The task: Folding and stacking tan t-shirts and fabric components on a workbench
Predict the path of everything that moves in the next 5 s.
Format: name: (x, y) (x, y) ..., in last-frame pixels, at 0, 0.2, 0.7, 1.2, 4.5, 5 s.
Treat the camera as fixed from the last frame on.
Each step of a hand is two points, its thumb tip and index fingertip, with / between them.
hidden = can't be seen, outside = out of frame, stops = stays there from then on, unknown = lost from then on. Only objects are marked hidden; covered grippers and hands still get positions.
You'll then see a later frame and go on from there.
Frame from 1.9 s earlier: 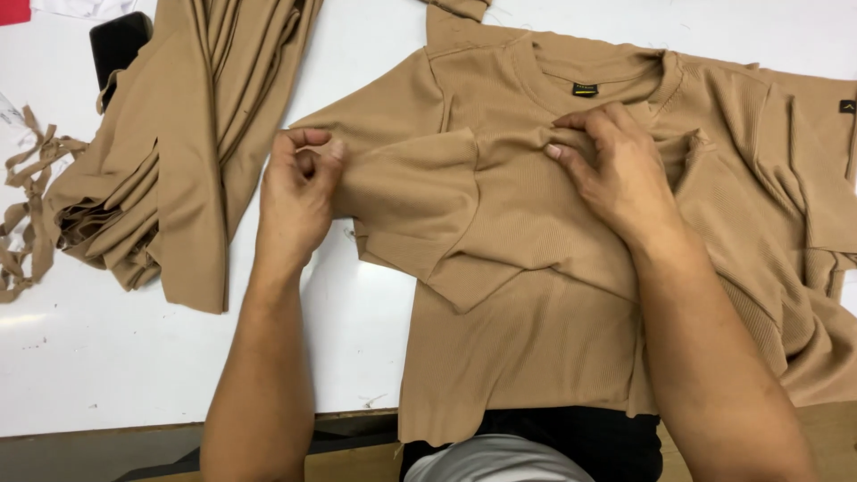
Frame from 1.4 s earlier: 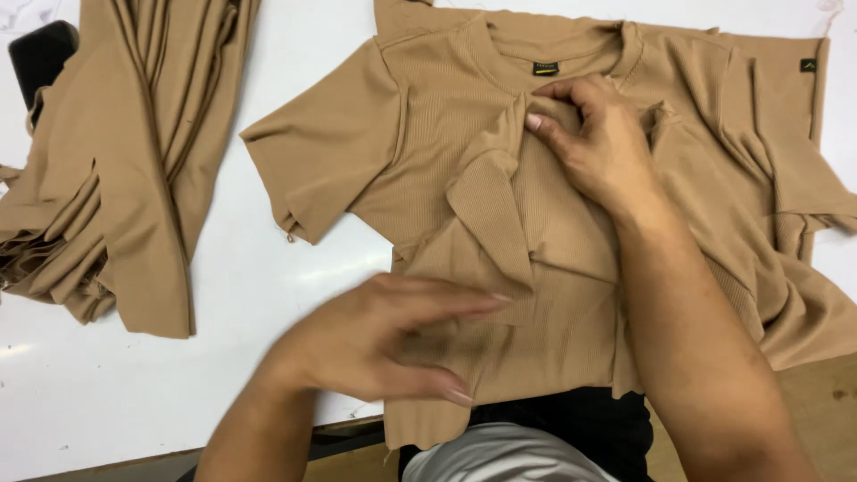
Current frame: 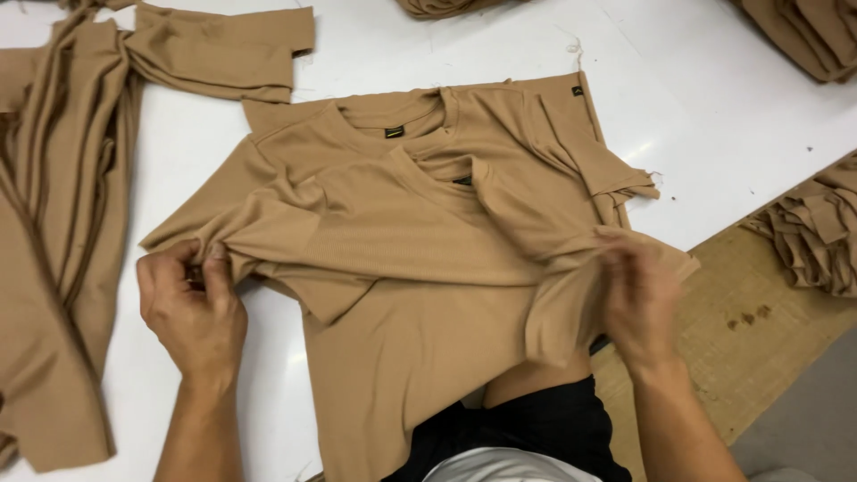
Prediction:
tan t-shirt with white sticker: (428, 248) (467, 275) (431, 254) (474, 252) outside outside
left hand: (219, 254)/(207, 250) (79, 267)/(68, 272) (281, 298)/(249, 334) (350, 331)/(337, 302) outside outside
right hand: (604, 256)/(596, 248) (855, 121)/(820, 141) (629, 212)/(647, 222) (669, 254)/(690, 231) unknown

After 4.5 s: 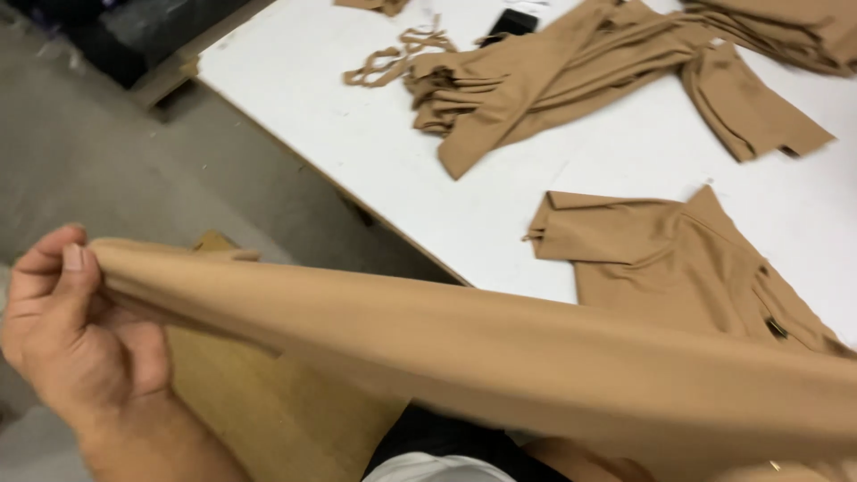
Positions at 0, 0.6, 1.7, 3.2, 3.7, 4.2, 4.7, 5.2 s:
tan t-shirt with white sticker: (482, 355) (164, 359) (260, 381) (260, 381) (260, 381) (260, 381) hidden hidden
tan t-shirt: (683, 274) (683, 274) (613, 241) (741, 409) (432, 376) (266, 303) (259, 371) (264, 369)
left hand: (78, 248)/(62, 239) outside (681, 339)/(678, 303) (595, 272)/(589, 268) (263, 265)/(248, 268) outside outside (313, 357)/(310, 341)

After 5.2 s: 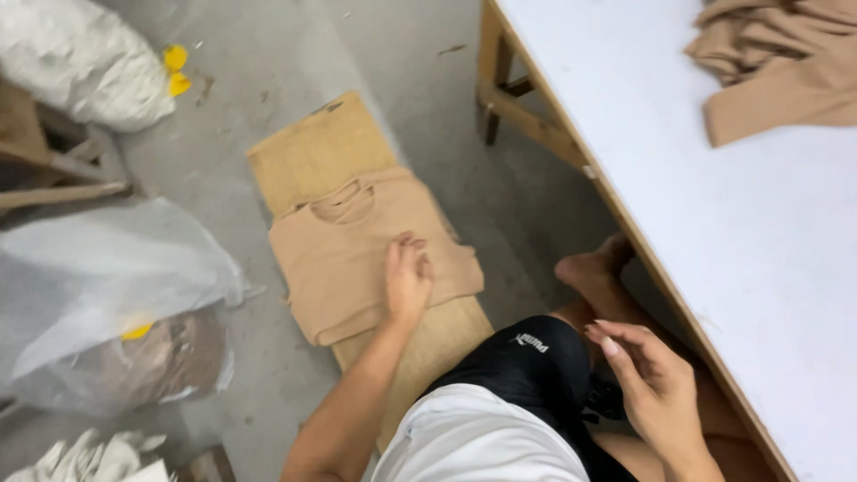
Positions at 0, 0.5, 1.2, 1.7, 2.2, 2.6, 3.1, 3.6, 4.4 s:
tan t-shirt: (372, 254) (413, 224) (413, 224) hidden hidden hidden hidden hidden hidden
pile of long tan fabric strips: (783, 60) (783, 60) (783, 60) (783, 60) (783, 60) (783, 60) (783, 60) outside outside
left hand: (418, 263)/(421, 246) outside outside outside outside outside outside outside outside
right hand: (610, 343)/(602, 325) outside outside outside unknown

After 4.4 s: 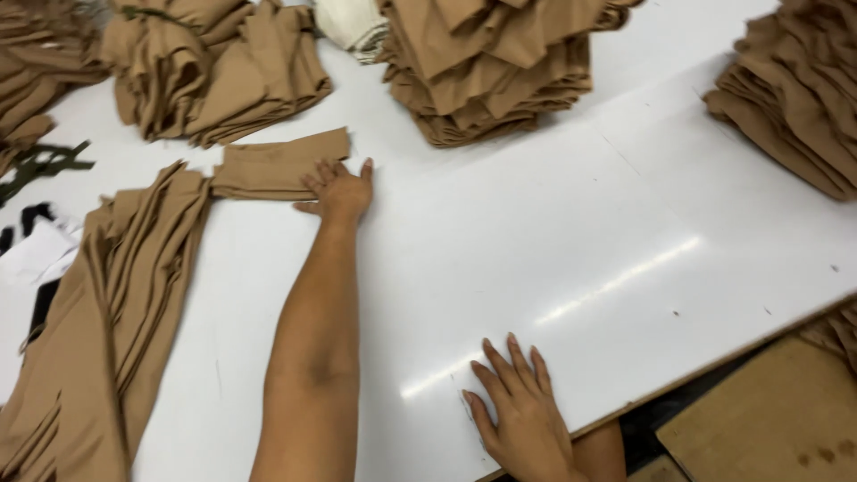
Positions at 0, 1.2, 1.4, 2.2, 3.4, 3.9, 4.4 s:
stack of tan t-shirts: (837, 332) outside outside outside outside (738, 459) (563, 336)
left hand: (363, 169)/(331, 168) (741, 341)/(724, 288) (745, 342)/(728, 288) (763, 358)/(767, 331) outside unknown
right hand: (465, 392)/(473, 363) outside outside outside unknown

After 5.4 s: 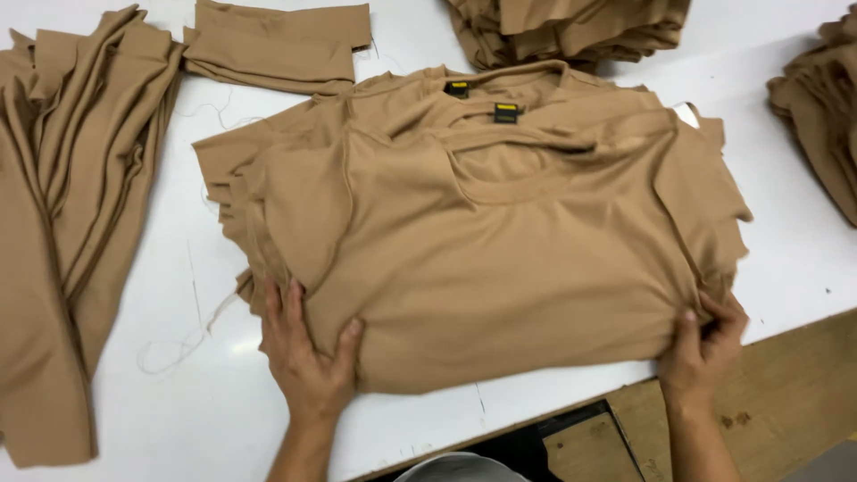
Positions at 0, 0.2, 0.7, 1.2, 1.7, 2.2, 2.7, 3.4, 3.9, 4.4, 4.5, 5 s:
stack of tan t-shirts: (489, 234) (492, 251) (480, 250) (497, 231) (496, 234) (504, 228) stops
long tan fabric strip: (27, 295) (27, 295) (27, 295) (27, 295) (27, 295) (27, 295) (27, 295) (46, 241) hidden (60, 462) (381, 316) (505, 306)
left hand: (352, 323)/(293, 284) (361, 326)/(304, 289) (358, 337)/(305, 290) (336, 277)/(284, 230) (171, 218)/(176, 226) (244, 182)/(227, 193) (312, 238)/(267, 206) (56, 402)/(43, 394) unknown
right hand: (679, 312)/(696, 299) (703, 314)/(707, 307) (697, 328)/(721, 311) (698, 302)/(717, 314) (730, 295)/(765, 272) (414, 254)/(424, 196) (385, 253)/(388, 185) (374, 271)/(375, 200) (207, 407)/(231, 238) outside/(519, 463) (705, 377)/(645, 326) (708, 259)/(702, 257)

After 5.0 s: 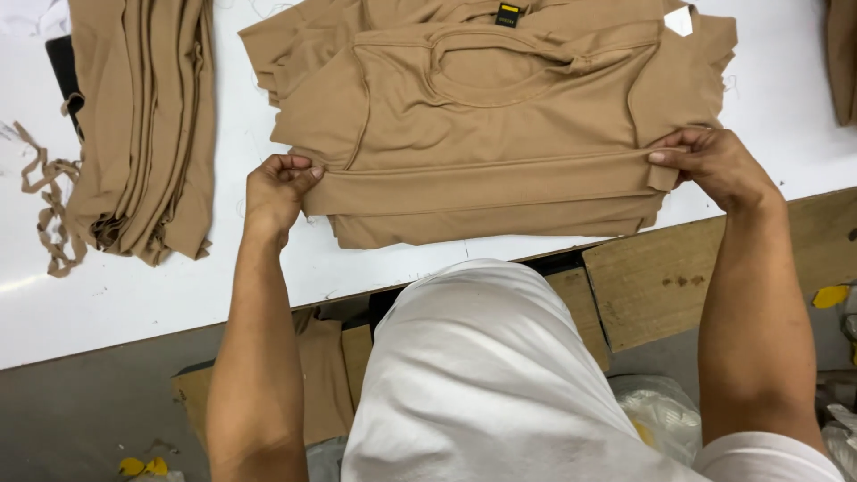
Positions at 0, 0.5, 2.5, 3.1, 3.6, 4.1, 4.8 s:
long tan fabric strip: (489, 185) (509, 176) stops
bunch of small tan fabric strips: hidden hidden (0, 162) outside outside outside outside
left hand: (322, 171)/(308, 165) (328, 130)/(312, 116) outside outside outside outside outside
right hand: (648, 157)/(646, 154) (637, 125)/(665, 93) unknown

